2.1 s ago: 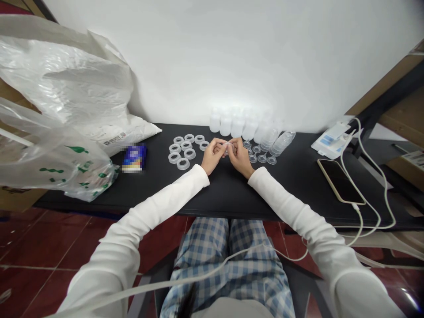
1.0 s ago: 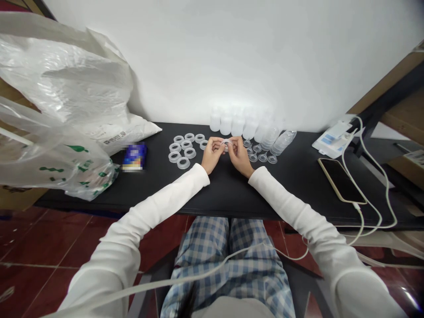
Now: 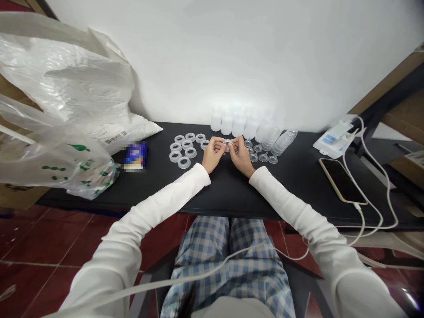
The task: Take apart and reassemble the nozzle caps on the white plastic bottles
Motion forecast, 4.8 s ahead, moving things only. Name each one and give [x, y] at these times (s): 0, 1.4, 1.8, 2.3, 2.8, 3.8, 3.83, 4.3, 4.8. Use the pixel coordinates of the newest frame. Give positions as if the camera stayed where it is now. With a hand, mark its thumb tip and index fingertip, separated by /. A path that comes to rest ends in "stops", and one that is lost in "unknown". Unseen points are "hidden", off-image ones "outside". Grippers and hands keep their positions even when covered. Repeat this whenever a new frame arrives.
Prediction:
white plastic bottle: [216, 119] [216, 119] [216, 119] [216, 119] [216, 119] [216, 119] [216, 119] [218, 116] [224, 134]
translucent screw ring: [227, 143] [227, 143] [226, 142] [226, 144] [224, 142] [229, 145] [229, 145] [231, 144] [237, 140]
clear nozzle tip: [227, 146] [227, 145] [227, 144] [226, 144] [226, 139] [233, 145] [234, 145] [235, 145] [241, 140]
left hand: [229, 143]/[223, 142] [230, 145]/[223, 143] [228, 142]/[222, 143] [230, 143]/[222, 145] [225, 141]/[221, 139] [216, 133]/[209, 119] [216, 131]/[208, 117] [220, 123]/[213, 113] [223, 141]/[216, 125]
right hand: [227, 143]/[230, 144] [227, 144]/[229, 144] [228, 144]/[228, 144] [226, 144]/[229, 146] [227, 147]/[231, 138] [230, 146]/[237, 143] [230, 145]/[237, 143] [232, 144]/[239, 143] [238, 139]/[243, 136]

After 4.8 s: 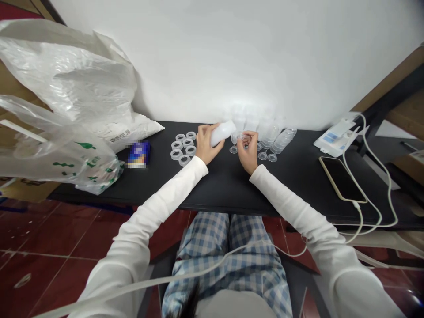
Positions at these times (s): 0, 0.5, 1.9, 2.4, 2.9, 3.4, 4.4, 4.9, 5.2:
white plastic bottle: [222, 133] [219, 133] [217, 145] [216, 144] [216, 145] [217, 147] [219, 150] [217, 146] [219, 150]
translucent screw ring: [236, 138] [240, 134] [234, 144] [234, 141] [234, 143] [235, 146] [235, 149] [234, 143] [235, 148]
clear nozzle tip: [240, 139] [244, 134] [238, 144] [238, 142] [238, 143] hidden hidden [238, 143] [239, 148]
left hand: [223, 139]/[216, 123] [222, 142]/[216, 129] [210, 131]/[215, 140] [209, 131]/[215, 139] [209, 131]/[215, 139] [211, 133]/[217, 141] [216, 139]/[220, 144] [211, 132]/[217, 140] [214, 136]/[220, 143]
right hand: [237, 137]/[242, 134] [243, 136]/[247, 131] [239, 145]/[235, 142] [237, 146]/[234, 141] [236, 146]/[234, 139] [236, 145]/[237, 146] [234, 147]/[236, 149] [230, 149]/[234, 138] [232, 149]/[236, 145]

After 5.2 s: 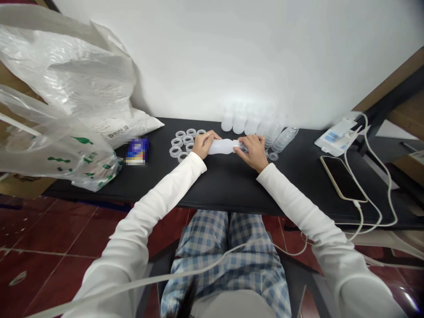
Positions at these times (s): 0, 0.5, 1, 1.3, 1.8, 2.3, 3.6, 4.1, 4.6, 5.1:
white plastic bottle: [221, 147] [223, 146] [222, 143] [222, 146] [224, 144] [219, 137] [220, 140] [221, 145] stops
translucent screw ring: [236, 146] [238, 146] [238, 143] [238, 146] [239, 145] [234, 135] [235, 140] [237, 146] stops
clear nozzle tip: [240, 146] [241, 145] [242, 143] [242, 146] [241, 140] [240, 135] [241, 140] [241, 146] [242, 146] hidden
left hand: [215, 133]/[220, 141] [216, 141]/[223, 139] [213, 136]/[220, 137] [212, 137]/[219, 138] [216, 139]/[221, 137] [206, 131]/[213, 132] [208, 130]/[215, 134] [212, 132]/[218, 138] [216, 132]/[220, 141] [215, 137]/[221, 142]
right hand: [233, 147]/[236, 143] [238, 139]/[239, 147] [234, 146]/[237, 143] [234, 148]/[237, 146] [235, 147]/[241, 151] [269, 124]/[276, 114] [248, 139]/[247, 135] [245, 144]/[241, 139] stops

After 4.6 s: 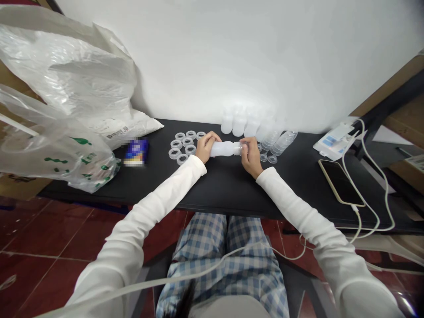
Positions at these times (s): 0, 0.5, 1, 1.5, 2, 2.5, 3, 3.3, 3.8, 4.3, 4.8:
white plastic bottle: [222, 148] [224, 149] [230, 153] [229, 147] [197, 117] [183, 119] stops
translucent screw ring: [237, 148] [238, 149] [241, 151] [243, 147] [210, 114] [180, 108] stops
translucent screw ring: [183, 159] [183, 159] [183, 159] [183, 159] [183, 159] [183, 159] [186, 159] [197, 163] [225, 142] [227, 145] [229, 147]
clear nozzle tip: [241, 148] hidden hidden hidden [217, 111] [179, 102] stops
clear plastic cover cap: [242, 148] [243, 149] [245, 150] [247, 146] [217, 111] [179, 102] stops
left hand: [216, 134]/[220, 143] [215, 140]/[220, 144] [222, 156]/[227, 152] [231, 156]/[231, 139] [204, 123]/[197, 112] [184, 122]/[176, 116] [186, 147]/[183, 141] [201, 172]/[199, 161] [226, 135]/[222, 140] [226, 135]/[224, 142] [230, 139]/[226, 142]
right hand: [243, 145]/[239, 142] [245, 144]/[240, 142] [248, 141]/[240, 146] [249, 139]/[244, 142] [265, 143]/[245, 142] [234, 151]/[230, 149] [234, 152]/[232, 150] [232, 152]/[232, 147] [239, 145]/[235, 138] [234, 147]/[233, 145] [233, 148]/[232, 147]

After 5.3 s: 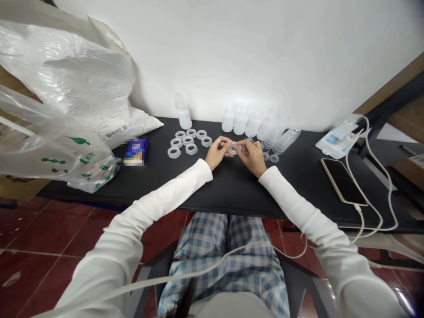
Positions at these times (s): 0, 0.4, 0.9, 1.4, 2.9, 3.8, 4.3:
left hand: [235, 139]/[231, 143] [239, 144]/[233, 144] [238, 145]/[232, 143] [237, 146]/[231, 145] stops

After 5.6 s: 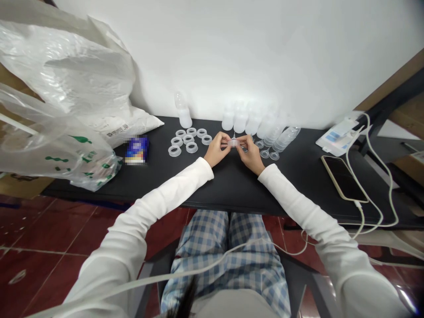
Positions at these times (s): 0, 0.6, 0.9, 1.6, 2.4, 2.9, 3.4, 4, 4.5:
white plastic bottle: [228, 118] [228, 118] [228, 118] [228, 118] [228, 118] [229, 123] [221, 138] [215, 138] [216, 139]
translucent screw ring: [233, 142] [234, 144] [234, 144] [234, 144] [240, 140] [244, 139] [244, 137] [231, 142] [232, 141]
clear nozzle tip: [234, 137] [235, 138] [234, 137] [237, 139] [245, 140] [249, 139] [250, 137] [236, 144] [237, 142]
left hand: [234, 146]/[228, 141] [235, 145]/[229, 142] [235, 145]/[228, 142] [234, 144]/[228, 142] [227, 134]/[221, 122] [231, 132]/[220, 127] [220, 142]/[213, 129] [208, 128]/[208, 133] [210, 130]/[208, 135]
right hand: [234, 145]/[236, 141] [236, 144]/[238, 146] [235, 145]/[236, 143] [231, 150]/[237, 143] [244, 139]/[249, 137] [248, 138]/[252, 136] [250, 136]/[251, 132] [232, 148]/[236, 142] [237, 147]/[235, 146]

